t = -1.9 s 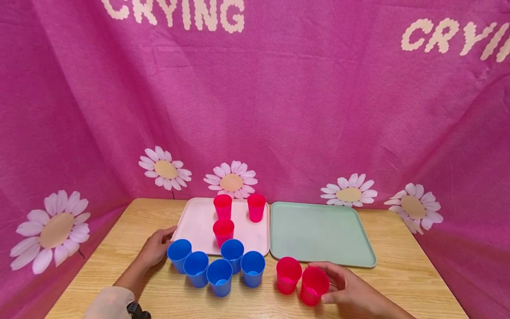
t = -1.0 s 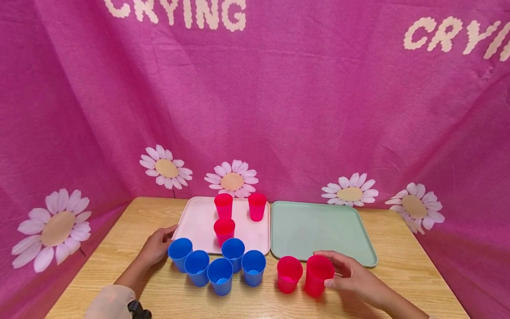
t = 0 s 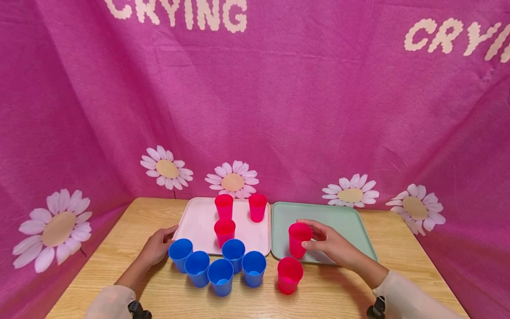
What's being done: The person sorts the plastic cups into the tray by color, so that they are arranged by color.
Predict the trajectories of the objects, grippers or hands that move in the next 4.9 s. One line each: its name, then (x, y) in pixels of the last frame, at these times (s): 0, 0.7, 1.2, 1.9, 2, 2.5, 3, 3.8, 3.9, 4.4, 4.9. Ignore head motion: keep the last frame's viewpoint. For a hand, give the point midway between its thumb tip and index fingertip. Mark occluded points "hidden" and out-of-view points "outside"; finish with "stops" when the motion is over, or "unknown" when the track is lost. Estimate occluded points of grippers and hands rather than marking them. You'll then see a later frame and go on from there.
red plastic cup: (300, 239) (268, 228) (251, 224) (242, 222) stops
right hand: (301, 229) (270, 218) (253, 215) (245, 213) (245, 212) (251, 212) (266, 216) (288, 234) (290, 236) (295, 254) (293, 260)

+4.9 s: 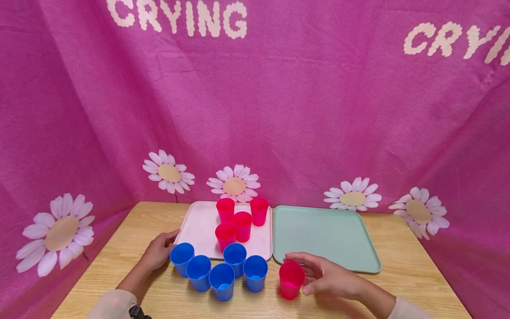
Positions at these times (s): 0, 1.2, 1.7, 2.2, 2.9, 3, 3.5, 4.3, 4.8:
red plastic cup: (291, 279) (290, 278) (285, 267) (276, 254) (261, 241) stops
right hand: (294, 264) (291, 264) (286, 252) (277, 241) (264, 229) (262, 228) (263, 228) (291, 232) (317, 237)

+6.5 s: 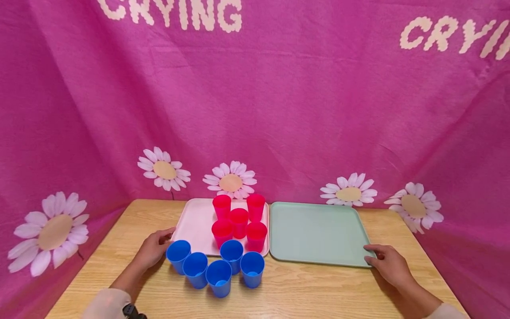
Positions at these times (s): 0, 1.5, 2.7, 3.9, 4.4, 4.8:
blue plastic cup: (178, 255) (179, 255) (186, 232) (254, 200) (284, 199) (301, 201)
left hand: (181, 232) (189, 243) (195, 220) (260, 189) (289, 188) (305, 188)

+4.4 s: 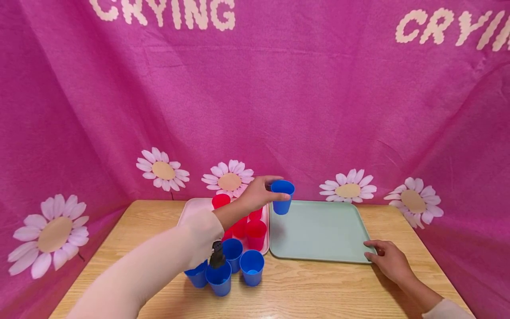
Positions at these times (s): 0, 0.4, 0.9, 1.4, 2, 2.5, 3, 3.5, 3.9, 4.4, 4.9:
blue plastic cup: (282, 197) (299, 199) (309, 200) (314, 199) (318, 206) (318, 206) (317, 209) stops
left hand: (287, 186) (303, 186) (313, 189) (316, 189) (319, 198) (319, 198) (319, 193) (319, 185) (315, 182) (287, 182) (235, 197)

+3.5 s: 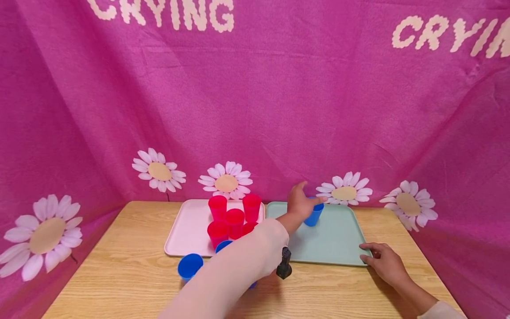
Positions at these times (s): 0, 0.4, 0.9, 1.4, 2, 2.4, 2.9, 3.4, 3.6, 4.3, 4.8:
blue plastic cup: (190, 267) (190, 267) (190, 267) (190, 267) (190, 267) (190, 267) (188, 271) (189, 267) (188, 263) (201, 232) (235, 223)
left hand: (316, 187) (312, 184) (284, 184) (232, 199) (204, 236) (201, 253) (202, 256) (200, 252) (198, 248) (210, 219) (241, 210)

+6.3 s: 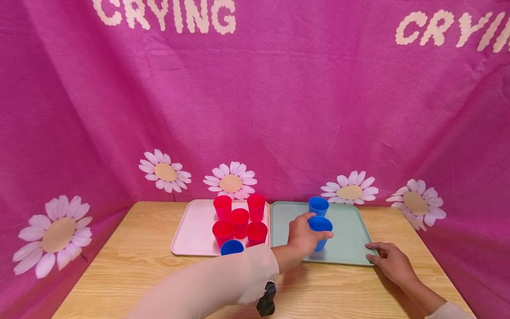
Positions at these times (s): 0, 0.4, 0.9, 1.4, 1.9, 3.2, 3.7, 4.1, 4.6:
blue plastic cup: (218, 275) (218, 275) (218, 275) (218, 275) (218, 275) (218, 275) (219, 277) (214, 273) (225, 239)
left hand: (323, 219) (328, 222) (329, 224) (325, 218) (309, 221) (229, 262) (228, 266) (223, 262) (229, 227)

